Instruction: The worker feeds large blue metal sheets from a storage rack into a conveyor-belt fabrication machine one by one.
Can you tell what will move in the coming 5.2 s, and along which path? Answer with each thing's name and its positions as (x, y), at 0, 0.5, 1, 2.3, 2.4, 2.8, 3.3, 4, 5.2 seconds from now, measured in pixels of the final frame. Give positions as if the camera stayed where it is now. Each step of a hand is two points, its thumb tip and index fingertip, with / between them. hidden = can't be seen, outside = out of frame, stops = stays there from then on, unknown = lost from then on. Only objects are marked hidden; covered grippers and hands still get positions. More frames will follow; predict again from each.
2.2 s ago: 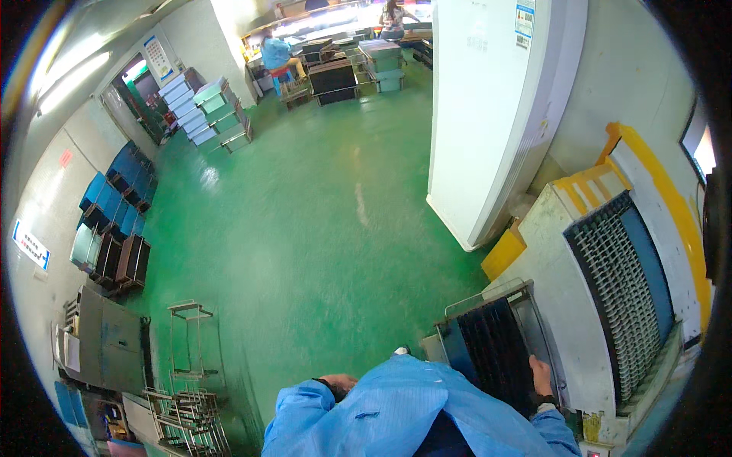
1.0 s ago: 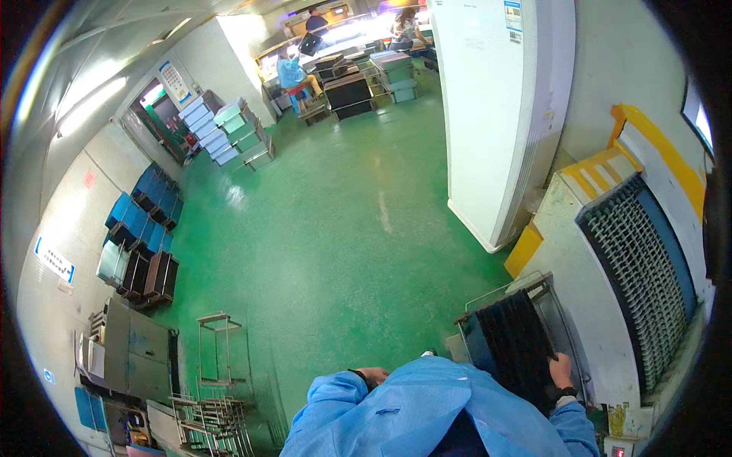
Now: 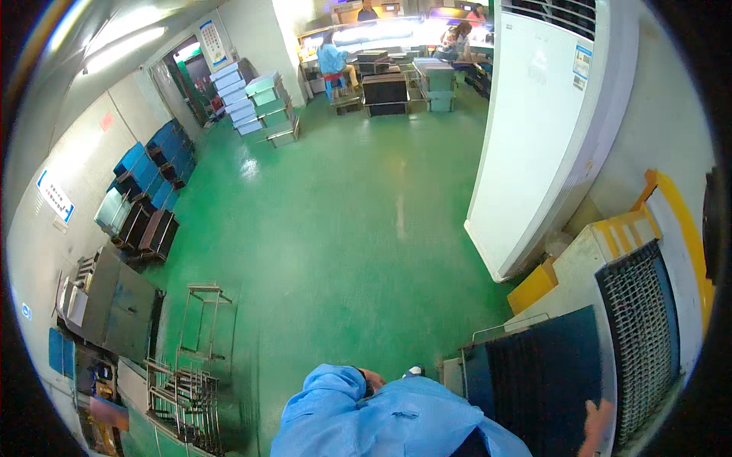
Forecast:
large blue metal sheet: (543, 383) (639, 367) (635, 347) (637, 339) (636, 334) (651, 341) (656, 329) (660, 321) (661, 316)
left hand: (382, 395)/(383, 397) (471, 353)/(471, 331) (510, 355)/(504, 335) (508, 354)/(495, 343) (500, 353)/(488, 341) (498, 352)/(486, 339) (498, 352)/(488, 336) (506, 353)/(495, 339) (510, 353)/(494, 341)

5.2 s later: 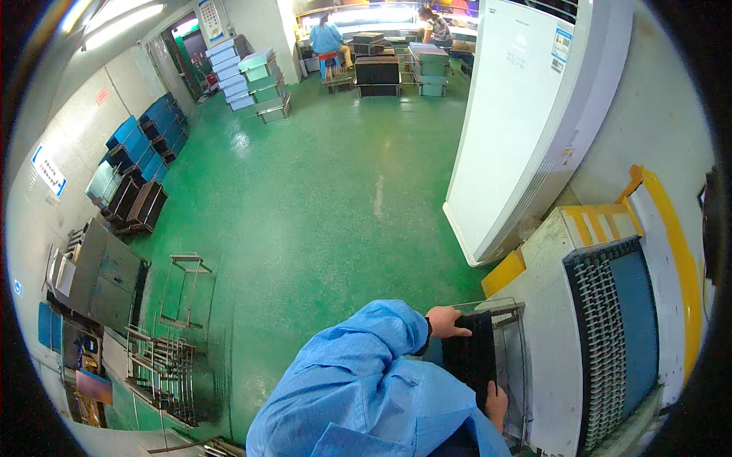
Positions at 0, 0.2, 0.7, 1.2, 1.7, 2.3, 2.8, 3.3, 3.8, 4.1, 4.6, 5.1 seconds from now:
large blue metal sheet: hidden hidden hidden hidden hidden (541, 377) (609, 368) (601, 359) (610, 353) (615, 350) stops
left hand: (469, 333)/(454, 321) (468, 334)/(454, 321) (467, 333)/(452, 320) (468, 335)/(456, 319) (467, 334)/(455, 319) (464, 331)/(452, 319) (463, 329)/(451, 314) stops
right hand: (492, 383)/(492, 389) (497, 379)/(496, 388) (490, 386)/(496, 388) (487, 391)/(492, 391) (488, 390)/(493, 391) (554, 411)/(554, 417) (584, 429)/(587, 428) (576, 398)/(575, 394) (587, 395)/(577, 387) (594, 388)/(585, 381) (590, 387)/(581, 381) (597, 387)/(601, 385)

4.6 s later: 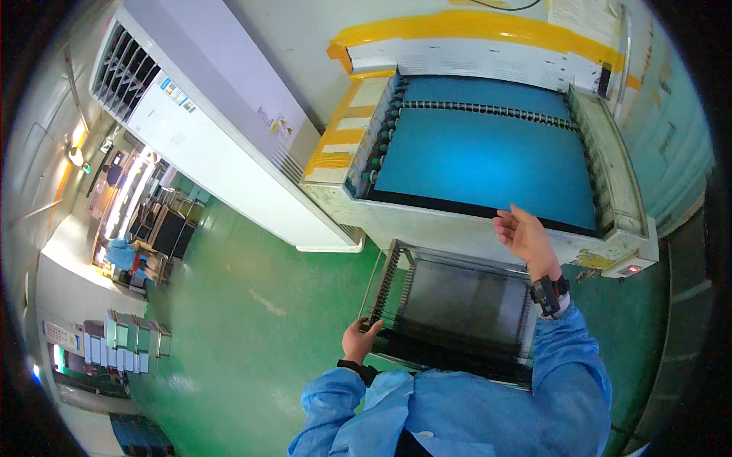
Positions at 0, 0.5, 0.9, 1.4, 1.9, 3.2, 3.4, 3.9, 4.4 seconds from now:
large blue metal sheet: (486, 160) (484, 155) (484, 149) (475, 150) (472, 146) (464, 144) stops
right hand: (515, 206)/(502, 214) (521, 195)/(524, 186) (508, 191)/(516, 172) (510, 187)/(516, 167) (515, 178)/(521, 164) (462, 322)/(469, 320) stops

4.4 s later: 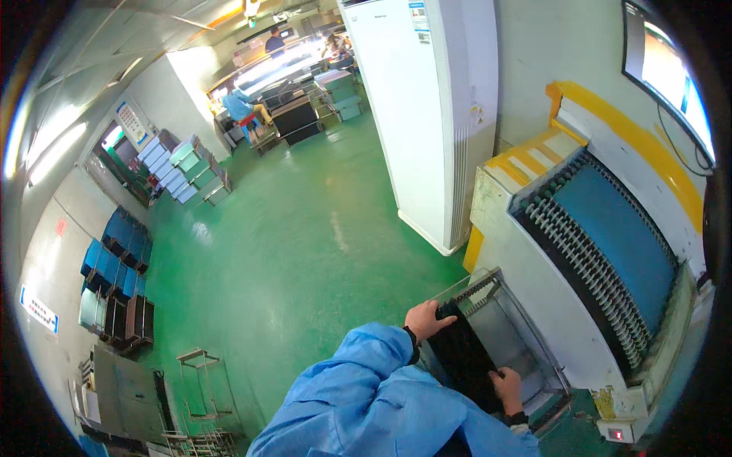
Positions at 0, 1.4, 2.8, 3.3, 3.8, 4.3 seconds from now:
large blue metal sheet: hidden (641, 305) (626, 287) (626, 282) (616, 275) (592, 269)
right hand: (492, 374)/(498, 373) (611, 360)/(611, 355) (577, 327)/(571, 330) (582, 323)/(575, 325) (585, 322)/(577, 322) (590, 318)/(581, 315)

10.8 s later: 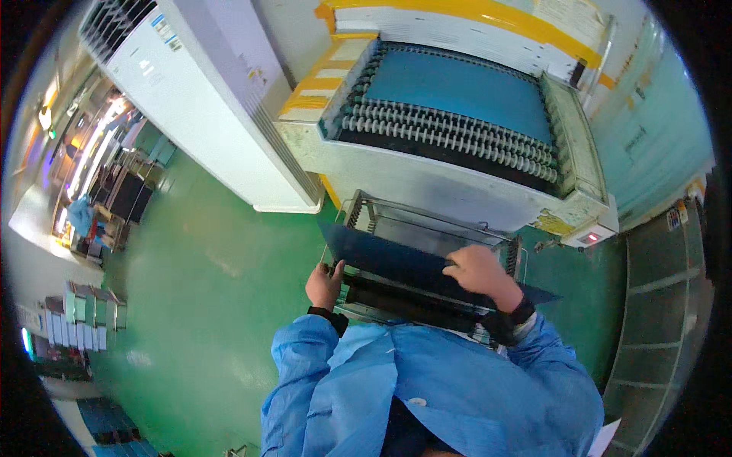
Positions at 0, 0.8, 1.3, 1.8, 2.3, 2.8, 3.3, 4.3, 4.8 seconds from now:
large blue metal sheet: (421, 265) (458, 174) (465, 161) (466, 154) (468, 151) (472, 149) (461, 141) (459, 136) (453, 144)
right hand: (446, 272)/(454, 265) (469, 224)/(467, 218) (455, 201)/(456, 207) (453, 189)/(452, 198) (451, 184)/(447, 190) (456, 181)/(453, 187) (456, 176)/(449, 180) (466, 170)/(453, 182) (424, 249)/(428, 260)

